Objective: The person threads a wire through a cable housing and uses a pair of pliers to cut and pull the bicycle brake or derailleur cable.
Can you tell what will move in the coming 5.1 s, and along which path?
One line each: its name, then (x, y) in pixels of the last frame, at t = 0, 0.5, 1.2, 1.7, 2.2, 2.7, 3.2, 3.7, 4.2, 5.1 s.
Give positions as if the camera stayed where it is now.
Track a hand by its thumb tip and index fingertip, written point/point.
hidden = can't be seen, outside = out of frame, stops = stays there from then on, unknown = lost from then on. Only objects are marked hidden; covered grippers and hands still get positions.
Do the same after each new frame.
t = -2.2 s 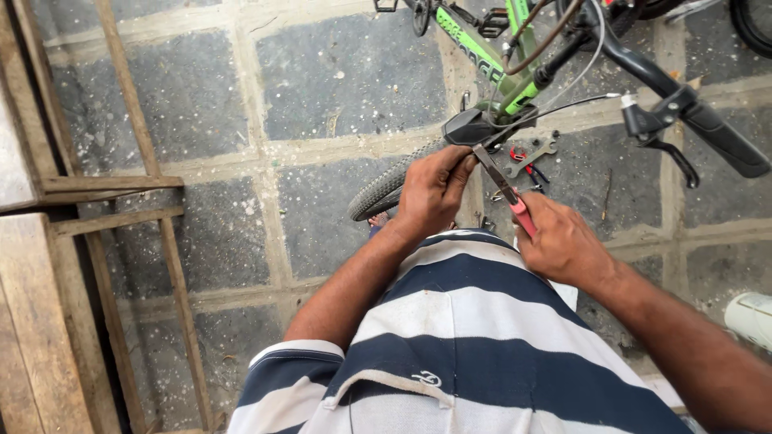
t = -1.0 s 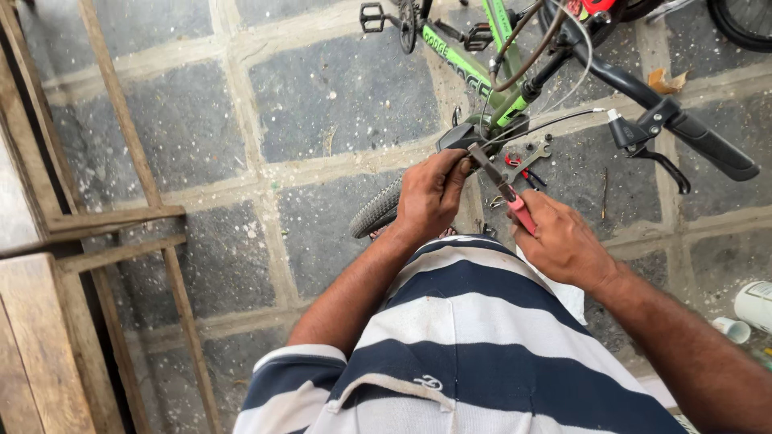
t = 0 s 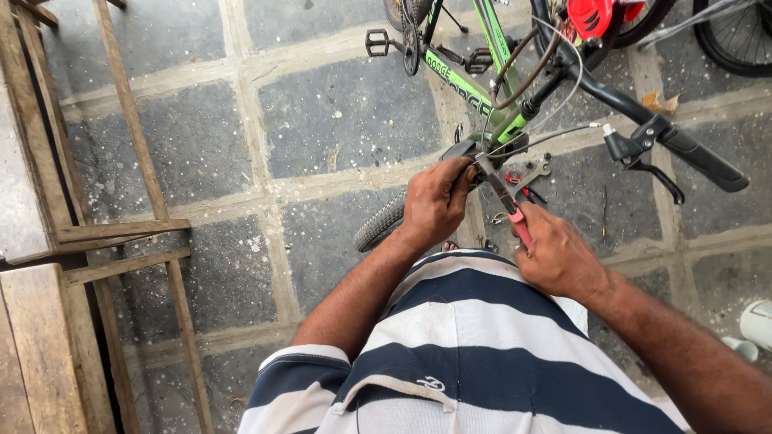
pliers with red handles: (508, 204) (514, 204) (518, 203) (515, 201) (524, 201) (525, 202) (526, 206) (519, 211) (523, 198) (521, 203)
brake cable with black housing: (474, 163) (480, 169) (484, 161) (483, 155) (486, 158) (493, 158) stops
left hand: (473, 175)/(471, 168) (477, 176)/(476, 170) (483, 171)/(483, 165) (484, 171)/(482, 167) (482, 169)/(481, 164) (491, 170)/(491, 165) (489, 171)/(489, 163) (491, 170)/(491, 163) (487, 169)/(488, 162) (492, 166)/(494, 160)

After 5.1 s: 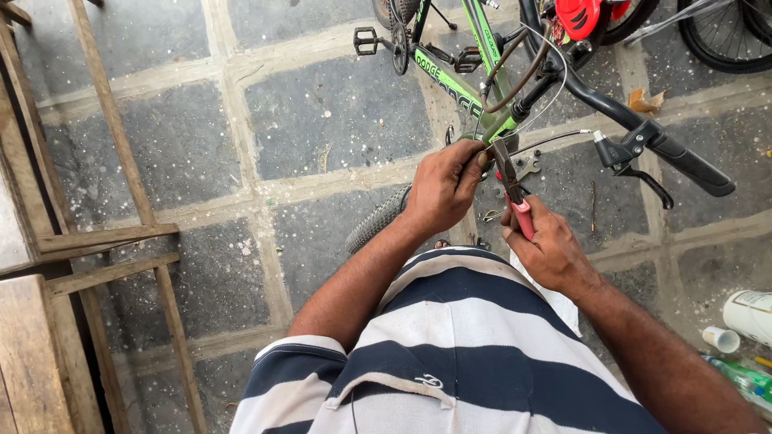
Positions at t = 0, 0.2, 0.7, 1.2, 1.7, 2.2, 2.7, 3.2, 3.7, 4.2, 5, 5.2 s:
brake cable with black housing: (487, 147) (488, 147) (483, 146) (471, 141) (476, 147) (476, 147) (476, 145) (475, 146) (474, 145) (478, 144) stops
left hand: (484, 155)/(485, 149) (485, 159)/(486, 149) (482, 158)/(480, 150) (470, 158)/(470, 145) (474, 161)/(474, 146) (478, 161)/(474, 150) (476, 161)/(476, 144) (477, 160)/(475, 147) (474, 160)/(473, 144) (476, 165)/(476, 147) (481, 159)/(480, 143) (481, 159)/(479, 139)
right hand: (506, 229)/(510, 213) (504, 233)/(520, 202) (520, 240)/(515, 213) (504, 237)/(497, 201) (504, 230)/(501, 198) (518, 237)/(515, 218) (503, 234)/(504, 205) (512, 237)/(509, 214) (506, 231)/(505, 204) (529, 241)/(523, 219) (524, 240)/(520, 215) (512, 236)/(509, 206)

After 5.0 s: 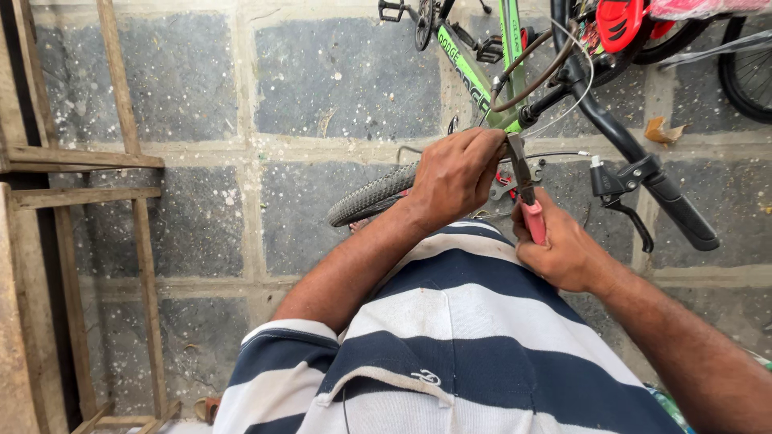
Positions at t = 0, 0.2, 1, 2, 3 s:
pliers with red handles: (526, 192) (524, 192) (531, 193) (532, 171) (566, 153)
brake cable with black housing: (503, 136) (505, 137) (505, 138) (499, 114) (342, 161)
left hand: (498, 153)/(502, 135) (498, 153)/(502, 132) (500, 158)/(503, 138) (498, 132)/(496, 125) (337, 168)/(337, 164)
right hand: (519, 246)/(521, 220) (509, 239)/(512, 209) (525, 246)/(527, 221) (524, 225)/(530, 195) (538, 202)/(546, 179)

